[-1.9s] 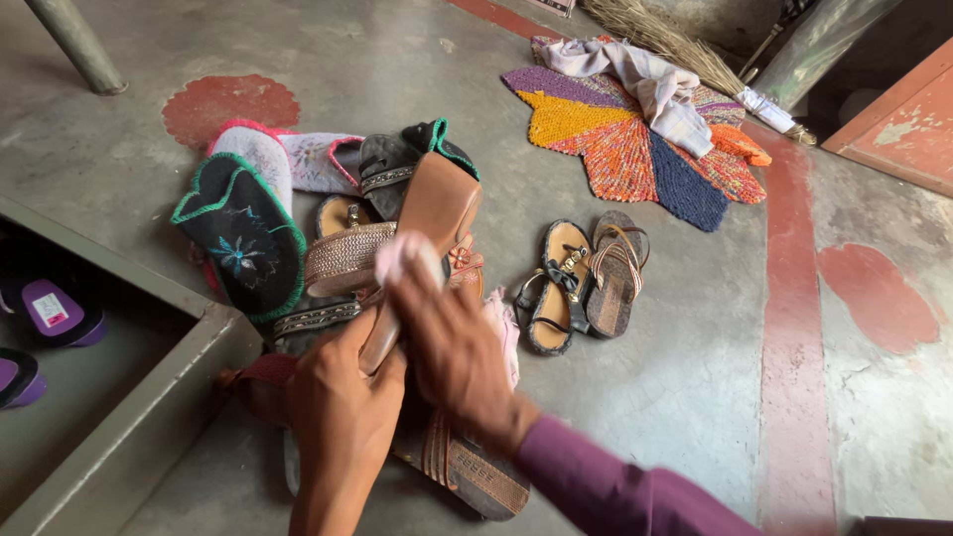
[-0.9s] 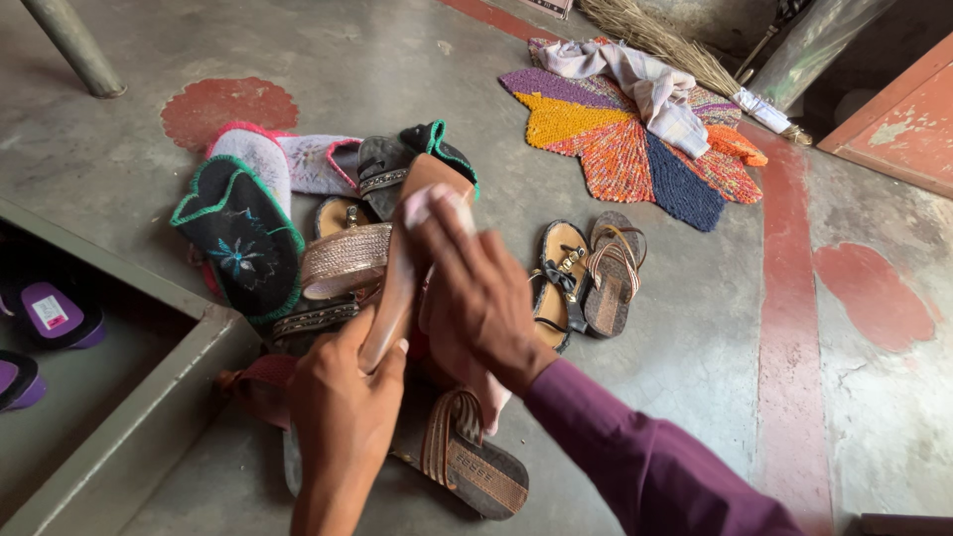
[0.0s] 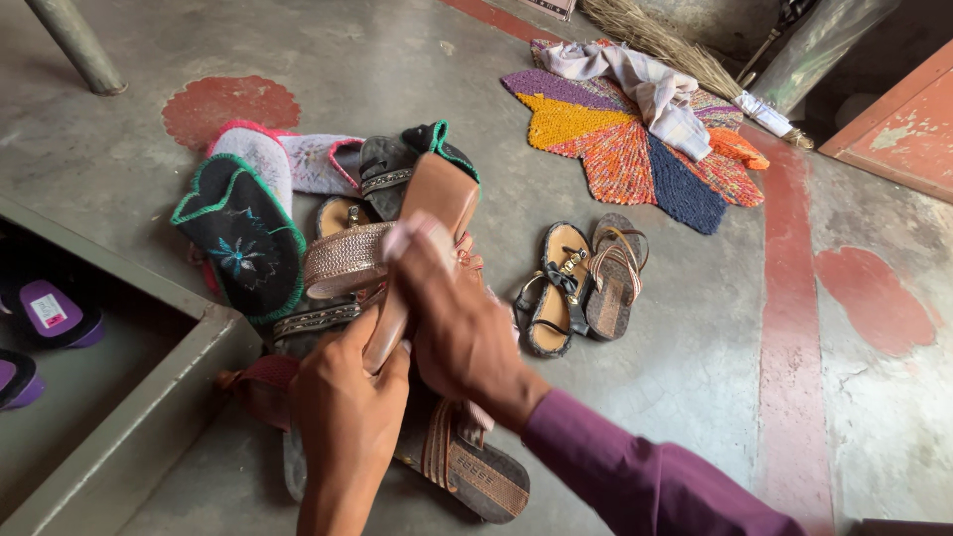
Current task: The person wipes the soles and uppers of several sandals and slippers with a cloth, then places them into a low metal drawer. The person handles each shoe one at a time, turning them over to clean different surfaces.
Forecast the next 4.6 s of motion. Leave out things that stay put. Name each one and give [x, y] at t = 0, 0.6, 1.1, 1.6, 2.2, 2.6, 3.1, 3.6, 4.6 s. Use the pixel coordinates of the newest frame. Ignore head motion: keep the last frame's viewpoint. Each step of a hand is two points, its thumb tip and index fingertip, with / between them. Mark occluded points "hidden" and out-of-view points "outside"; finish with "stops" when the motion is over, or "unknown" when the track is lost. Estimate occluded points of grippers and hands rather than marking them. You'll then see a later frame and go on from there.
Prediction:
tan wedge sandal with rose-gold straps: [402, 253] [405, 251] [407, 258] [405, 249] [408, 258] [417, 252] [420, 206] [413, 204] [381, 254]
pale pink wiping cloth: [439, 305] [440, 321] [450, 322] [441, 323] [476, 302] [489, 303] [479, 316] [434, 233] [461, 326]
left hand: [403, 345]/[386, 309] [409, 344]/[392, 308] [413, 338]/[389, 300] [405, 342]/[392, 310] [391, 353]/[380, 308] [377, 334]/[372, 284] [421, 244]/[377, 142] [432, 263]/[378, 207] [422, 291]/[339, 211]
right hand: [424, 319]/[401, 245] [438, 312]/[405, 239] [443, 267]/[420, 200] [433, 326]/[409, 242] [497, 215]/[466, 167] [461, 205]/[460, 180] [420, 226]/[450, 146] [397, 264]/[357, 200] [405, 195]/[390, 209]

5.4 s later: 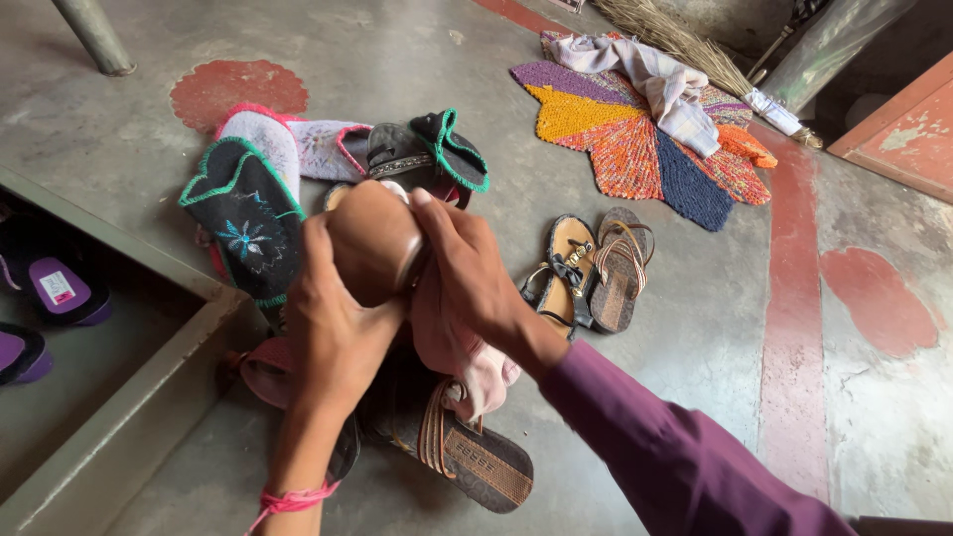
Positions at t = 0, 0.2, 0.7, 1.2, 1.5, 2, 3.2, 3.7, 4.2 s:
tan wedge sandal with rose-gold straps: [374, 243] [361, 238] [341, 264] [321, 245] [348, 260] [364, 272] [386, 285] stops
pale pink wiping cloth: [459, 335] [450, 348] [492, 329] [465, 346] [484, 334] [490, 340] [500, 333] [482, 339] [481, 357]
left hand: [406, 287]/[342, 220] [410, 277]/[338, 217] [381, 316]/[312, 194] [361, 306]/[256, 186] [326, 343]/[286, 247] [373, 316]/[325, 245] [392, 326]/[339, 281] stops
right hand: [415, 193]/[387, 215] [409, 229]/[401, 200] [415, 265]/[376, 225] [408, 298]/[411, 224] [436, 282]/[419, 209] [426, 273]/[391, 230] [400, 315]/[364, 268] [478, 220]/[441, 192] [446, 245]/[435, 230]

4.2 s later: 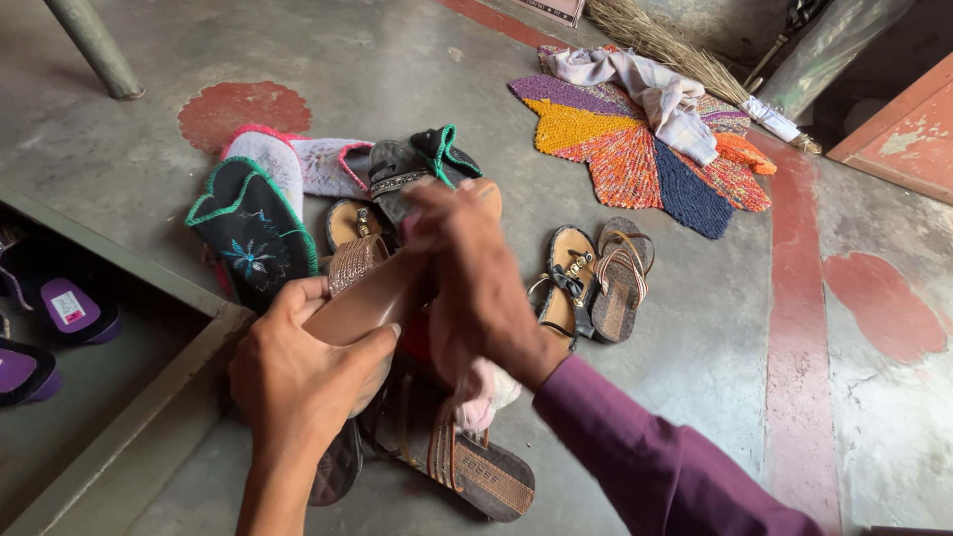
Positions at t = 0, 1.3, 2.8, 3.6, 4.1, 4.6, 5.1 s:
tan wedge sandal with rose-gold straps: [380, 289] [379, 292] [399, 296] [374, 278] [372, 236] [319, 255] [390, 290]
pale pink wiping cloth: [472, 365] [491, 332] [493, 307] [472, 371] [449, 334] [412, 271] [438, 267]
left hand: [389, 332]/[333, 290] [378, 327]/[329, 289] [372, 348]/[343, 317] [417, 296]/[392, 280] [380, 267]/[370, 229] [270, 246]/[272, 221] [338, 254]/[386, 270]
right hand: [435, 255]/[422, 240] [375, 313]/[341, 270] [504, 163]/[479, 157] [370, 199]/[329, 163] [438, 215]/[408, 199] [423, 283]/[406, 242] [426, 283]/[423, 271]

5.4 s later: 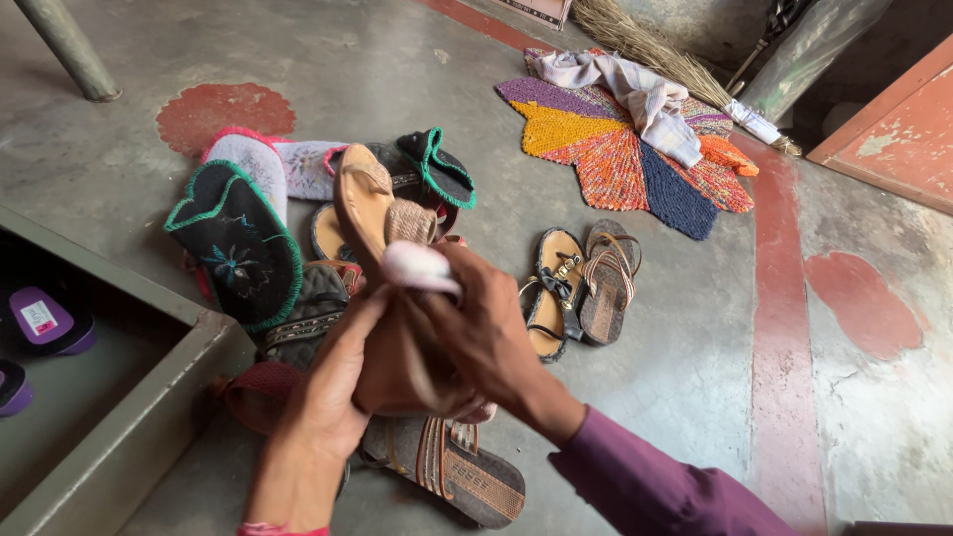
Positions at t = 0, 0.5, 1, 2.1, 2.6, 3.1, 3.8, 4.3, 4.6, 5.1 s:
tan wedge sandal with rose-gold straps: [383, 268] [354, 260] [332, 247] [372, 252] [393, 206] [362, 185] [381, 217] [369, 252] [407, 257] [355, 270]
pale pink wiping cloth: [423, 272] [450, 359] [455, 325] [400, 294] [467, 364] [474, 432] [440, 314] [437, 352] [432, 291] [412, 355]
left hand: [376, 295]/[401, 270] [326, 299]/[348, 280] [320, 300]/[348, 277] [343, 300]/[368, 272] [366, 227]/[408, 211] [328, 208]/[408, 198] [365, 267]/[402, 247] [353, 312]/[387, 298] [411, 338]/[412, 292] [355, 321]/[380, 293]
right hand: [418, 284]/[424, 264] [471, 317]/[468, 296] [379, 354]/[365, 301] [421, 338]/[395, 294] [468, 316]/[436, 266] [464, 375]/[414, 312] [463, 349]/[441, 310] [421, 413]/[422, 367] [440, 329]/[433, 283] [439, 399]/[414, 352]

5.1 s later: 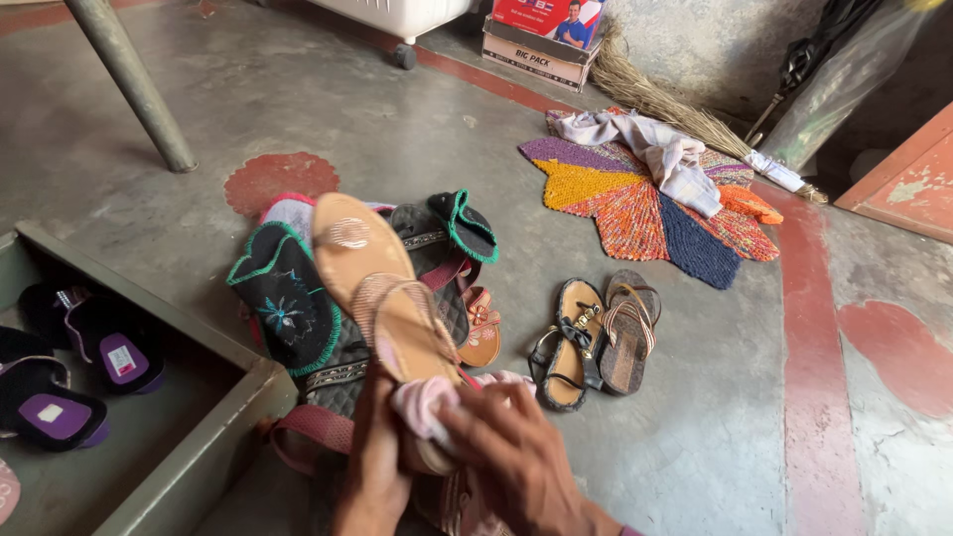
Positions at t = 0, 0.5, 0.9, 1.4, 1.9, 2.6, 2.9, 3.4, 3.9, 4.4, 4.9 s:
tan wedge sandal with rose-gold straps: [387, 320] [386, 317] [415, 308] [406, 315] [401, 314] [398, 331] [410, 332] [383, 342] [431, 373] stops
pale pink wiping cloth: [436, 405] [449, 417] [430, 349] [457, 454] [454, 411] [462, 429] [459, 503] [477, 422] [479, 426] [503, 457] [503, 461]
left hand: [386, 368]/[409, 341] [409, 375]/[413, 343] [396, 364]/[422, 347] [378, 351]/[413, 333] [373, 348]/[416, 332] [375, 371]/[415, 355] [389, 373]/[423, 357] [361, 377]/[399, 354] [394, 423]/[416, 402] [394, 423]/[418, 397] [386, 415]/[417, 399]
right hand: [460, 449]/[438, 403] [437, 469]/[427, 428] [445, 387]/[435, 344] [452, 397]/[439, 356] [450, 458]/[431, 395] [436, 483]/[417, 427] [431, 394]/[424, 362] [468, 450]/[451, 415] [446, 370]/[439, 339] [450, 393]/[432, 376] [462, 397]/[447, 375]

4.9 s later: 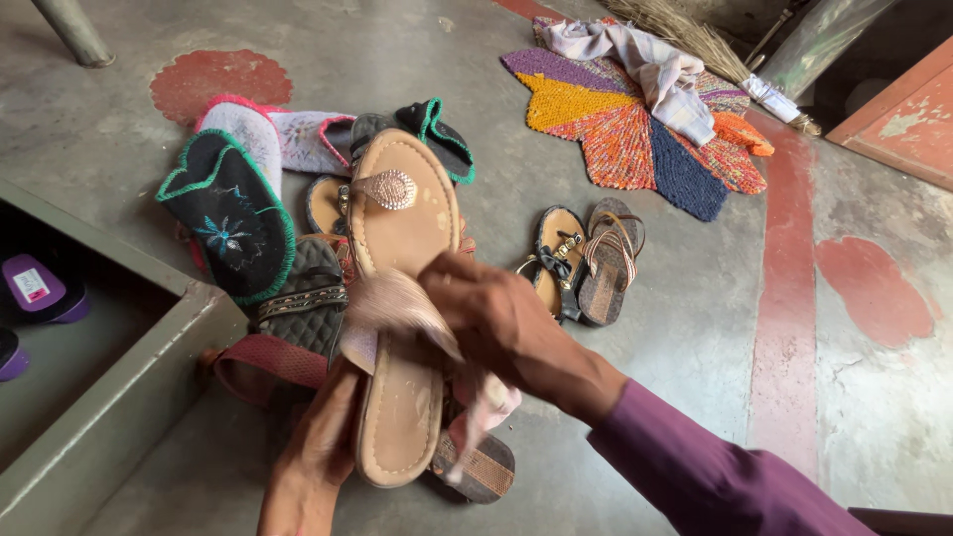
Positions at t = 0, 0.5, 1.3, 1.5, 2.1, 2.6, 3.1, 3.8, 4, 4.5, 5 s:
tan wedge sandal with rose-gold straps: [402, 305] [414, 314] [419, 306] [423, 314] [419, 329] [417, 326] [417, 341] [417, 328] [410, 337] [414, 319] [420, 316]
pale pink wiping cloth: [484, 395] [479, 380] [492, 368] [492, 383] [497, 379] [502, 364] [505, 341] [456, 223] [393, 277] [371, 287] [489, 386]
left hand: [357, 350]/[390, 334] [371, 363]/[391, 335] [378, 359]/[403, 333] [379, 362]/[404, 335] [413, 355]/[421, 328] [430, 345]/[437, 318] [428, 352]/[430, 323] [415, 382]/[428, 335] [425, 367]/[412, 304] [418, 331]/[422, 294] [418, 325]/[426, 300]
right hand: [440, 327]/[423, 304] [413, 271]/[394, 238] [456, 236]/[462, 216] [431, 267]/[411, 241] [438, 272]/[430, 241] [439, 255]/[411, 214] [397, 261]/[368, 241] [455, 261]/[455, 227] [435, 327]/[387, 282] [399, 350]/[366, 298] [417, 299]/[408, 261]

